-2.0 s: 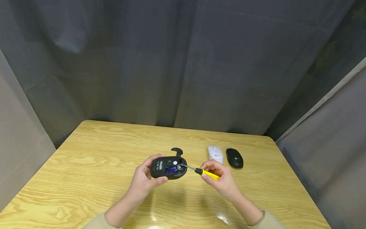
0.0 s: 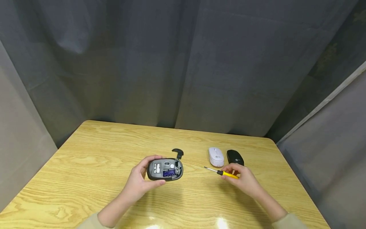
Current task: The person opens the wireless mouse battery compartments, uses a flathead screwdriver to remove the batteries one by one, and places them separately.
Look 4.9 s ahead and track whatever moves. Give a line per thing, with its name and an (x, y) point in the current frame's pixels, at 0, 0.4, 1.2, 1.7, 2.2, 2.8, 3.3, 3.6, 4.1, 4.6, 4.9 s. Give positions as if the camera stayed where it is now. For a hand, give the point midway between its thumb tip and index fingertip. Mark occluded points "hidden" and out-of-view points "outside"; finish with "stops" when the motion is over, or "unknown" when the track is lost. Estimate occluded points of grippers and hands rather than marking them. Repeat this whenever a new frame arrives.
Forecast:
black wireless mouse: (165, 169) (166, 170) (167, 172) (166, 172) (167, 172) (168, 172) (169, 171) (170, 171) (171, 172) (174, 172) (175, 172)
yellow-handled flathead screwdriver: (223, 173) (225, 176) (226, 180) stops
blue AA battery: (170, 172) (171, 173) (172, 176) (172, 175) (172, 175) (174, 174) (175, 174) (176, 175) (177, 174) (179, 175) (180, 176)
left hand: (169, 168) (170, 169) (171, 170) (170, 170) (171, 170) (173, 169) (174, 169) (175, 169) (176, 169) (178, 170) (179, 170)
right hand: (226, 173) (230, 176) (230, 179) (230, 179) (231, 176) (228, 165) (222, 163) (213, 165) (197, 169) (188, 174) (188, 176)

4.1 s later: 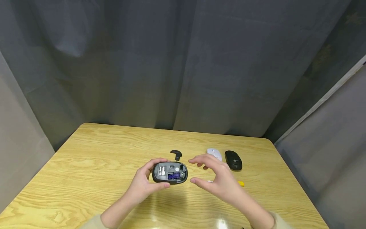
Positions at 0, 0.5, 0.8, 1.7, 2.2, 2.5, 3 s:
black wireless mouse: (170, 173) (172, 173) (173, 174) (171, 172) (168, 170) (165, 164) hidden
blue AA battery: (176, 176) (177, 177) (179, 178) (177, 176) (183, 169) (189, 161) hidden
left hand: (175, 171) (177, 171) (178, 171) (176, 170) (173, 167) (170, 163) unknown
right hand: (195, 170) (187, 175) (187, 177) (187, 174) (194, 167) (199, 160) unknown

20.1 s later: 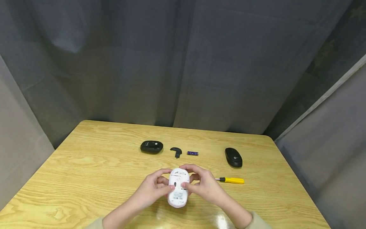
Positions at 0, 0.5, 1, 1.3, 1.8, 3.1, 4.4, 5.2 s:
white wireless mouse: (178, 188) (177, 189) (176, 190) (172, 190) (160, 187) (154, 179) (154, 179) (159, 177)
white battery cover: (181, 174) (181, 172) (182, 164) (181, 160) (179, 159) (174, 168) stops
left hand: (180, 176) (179, 177) (178, 178) (175, 178) (162, 175) (156, 169) (156, 169) (160, 166)
right hand: (186, 175) (185, 171) (187, 163) (188, 158) (186, 157) (182, 165) (184, 163) (187, 154)

